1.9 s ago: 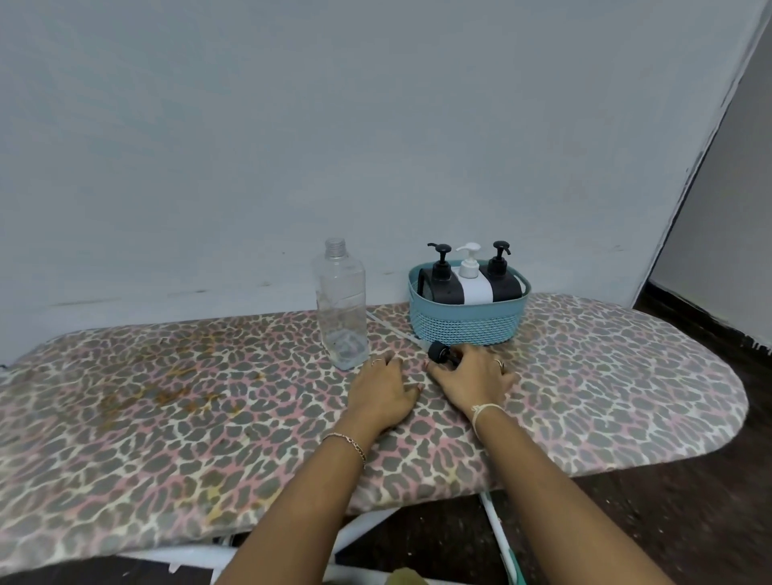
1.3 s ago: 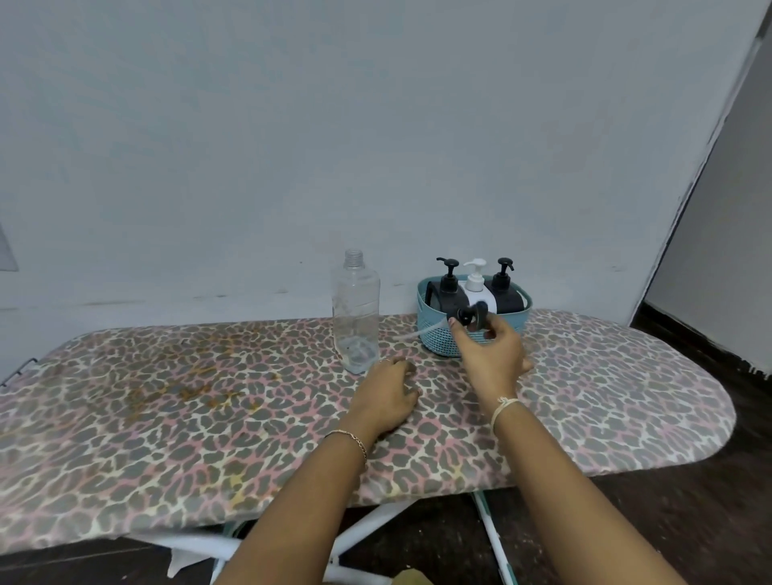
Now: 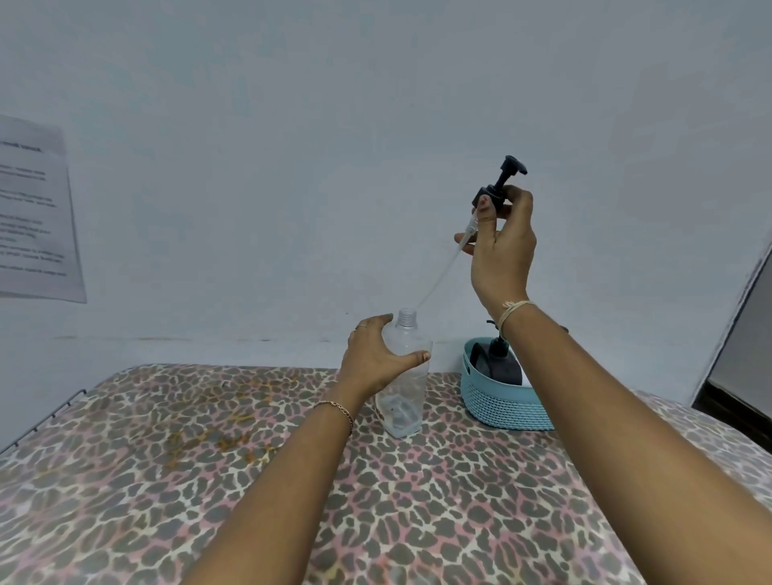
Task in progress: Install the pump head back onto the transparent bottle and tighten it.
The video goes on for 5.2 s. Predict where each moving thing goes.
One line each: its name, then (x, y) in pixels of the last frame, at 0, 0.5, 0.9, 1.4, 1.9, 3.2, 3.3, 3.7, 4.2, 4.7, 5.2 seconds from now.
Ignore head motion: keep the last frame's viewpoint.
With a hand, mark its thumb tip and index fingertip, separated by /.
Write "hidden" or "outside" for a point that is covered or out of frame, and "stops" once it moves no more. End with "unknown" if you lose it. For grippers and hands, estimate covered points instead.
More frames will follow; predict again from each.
black pump head with tube: (489, 200) (447, 242) (420, 283) (409, 304) stops
transparent plastic bottle: (404, 376) (406, 378) (404, 379) (402, 379) (404, 380) (402, 381) (403, 381) (401, 377) (403, 365) stops
left hand: (431, 351)/(390, 314) (433, 355)/(390, 313) (431, 356)/(387, 314) (430, 356)/(387, 314) (430, 356)/(387, 313) (430, 357)/(393, 318) (431, 357)/(390, 316) (425, 357)/(388, 317) (429, 337)/(390, 312) stops
right hand: (487, 193)/(492, 192) (444, 240)/(447, 236) (422, 281)/(421, 274) (409, 304)/(407, 295) (402, 312)/(415, 299) (410, 304)/(409, 297) (409, 306)/(409, 290) (396, 306)/(406, 301) (396, 310)/(398, 302) (401, 309)/(412, 303) (409, 313)/(404, 304)

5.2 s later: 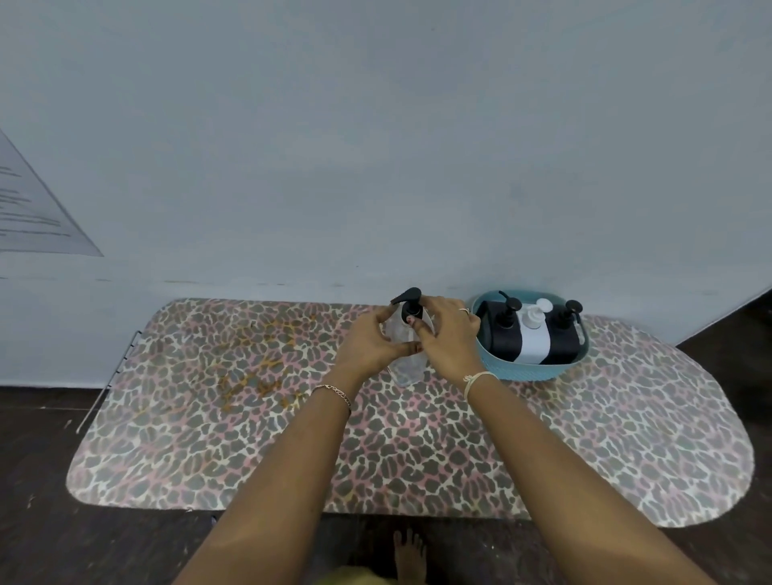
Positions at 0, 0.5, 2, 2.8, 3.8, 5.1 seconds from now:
black pump head with tube: (411, 306) (407, 305) (410, 299) (415, 302) (408, 308) (485, 327)
transparent plastic bottle: (408, 346) (402, 344) (403, 341) (404, 341) (401, 344) (462, 370)
left hand: (431, 346)/(399, 304) (422, 343)/(396, 298) (421, 335)/(393, 293) (418, 325)/(399, 297) (405, 349)/(400, 295) (461, 391)/(457, 344)
right hand: (414, 315)/(411, 298) (411, 317)/(412, 292) (404, 305)/(412, 301) (415, 313)/(425, 315) (410, 353)/(403, 289) (446, 370)/(481, 326)

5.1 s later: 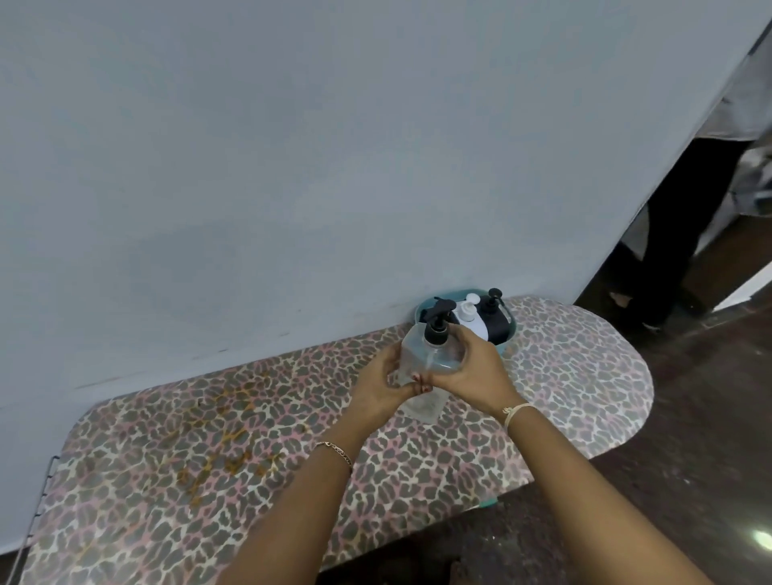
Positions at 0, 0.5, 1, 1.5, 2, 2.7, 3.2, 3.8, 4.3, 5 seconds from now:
black pump head with tube: (437, 328) (553, 308) (586, 268) (554, 261) (548, 271) stops
transparent plastic bottle: (428, 372) (542, 352) (573, 304) (544, 292) (538, 299) stops
left hand: (431, 391)/(416, 351) (496, 357)/(480, 333) (475, 341)/(466, 330) (459, 337)/(452, 327) (456, 339)/(447, 329) (452, 338)/(445, 327) (453, 338)/(441, 326) (457, 335)/(427, 318) (472, 343)/(428, 302) (465, 348)/(436, 302)
right hand: (415, 376)/(432, 329) (533, 344)/(545, 314) (559, 292)/(584, 277) (530, 279)/(555, 271) (526, 293)/(554, 281) (524, 292)/(555, 282) (521, 292)/(554, 275) (511, 332)/(542, 311) (478, 339)/(493, 299) (480, 336)/(493, 300)

